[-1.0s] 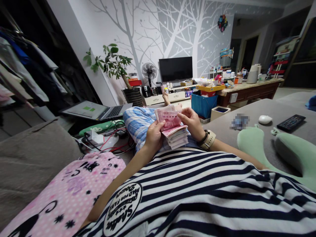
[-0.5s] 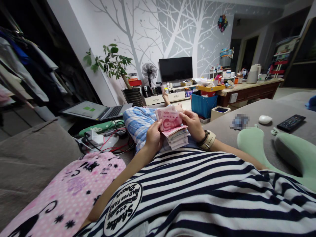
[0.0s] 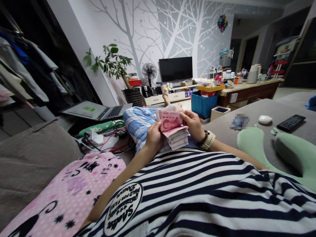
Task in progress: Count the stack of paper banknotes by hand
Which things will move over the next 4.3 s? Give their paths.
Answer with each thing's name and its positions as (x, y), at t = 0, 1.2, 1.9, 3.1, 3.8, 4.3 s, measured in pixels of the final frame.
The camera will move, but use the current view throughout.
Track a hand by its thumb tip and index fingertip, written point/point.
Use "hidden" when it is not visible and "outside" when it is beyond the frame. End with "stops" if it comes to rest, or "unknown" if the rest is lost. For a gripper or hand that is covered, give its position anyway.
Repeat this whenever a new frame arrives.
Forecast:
left hand: (163, 120)/(163, 122) (163, 121)/(161, 122) (166, 121)/(164, 116) (161, 119)/(162, 120) (164, 122)/(163, 119) (167, 119)/(166, 112)

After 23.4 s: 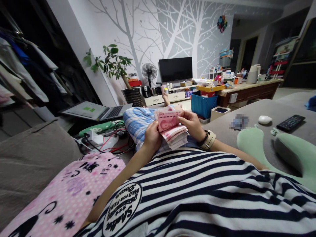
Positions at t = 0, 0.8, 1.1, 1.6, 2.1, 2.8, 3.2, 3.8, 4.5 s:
left hand: (161, 120)/(160, 122) (163, 121)/(162, 121) (163, 121)/(162, 121) (163, 121)/(162, 120) (163, 121)/(160, 119) (163, 121)/(161, 120) (163, 121)/(163, 118) (165, 120)/(163, 117) (168, 121)/(165, 116)

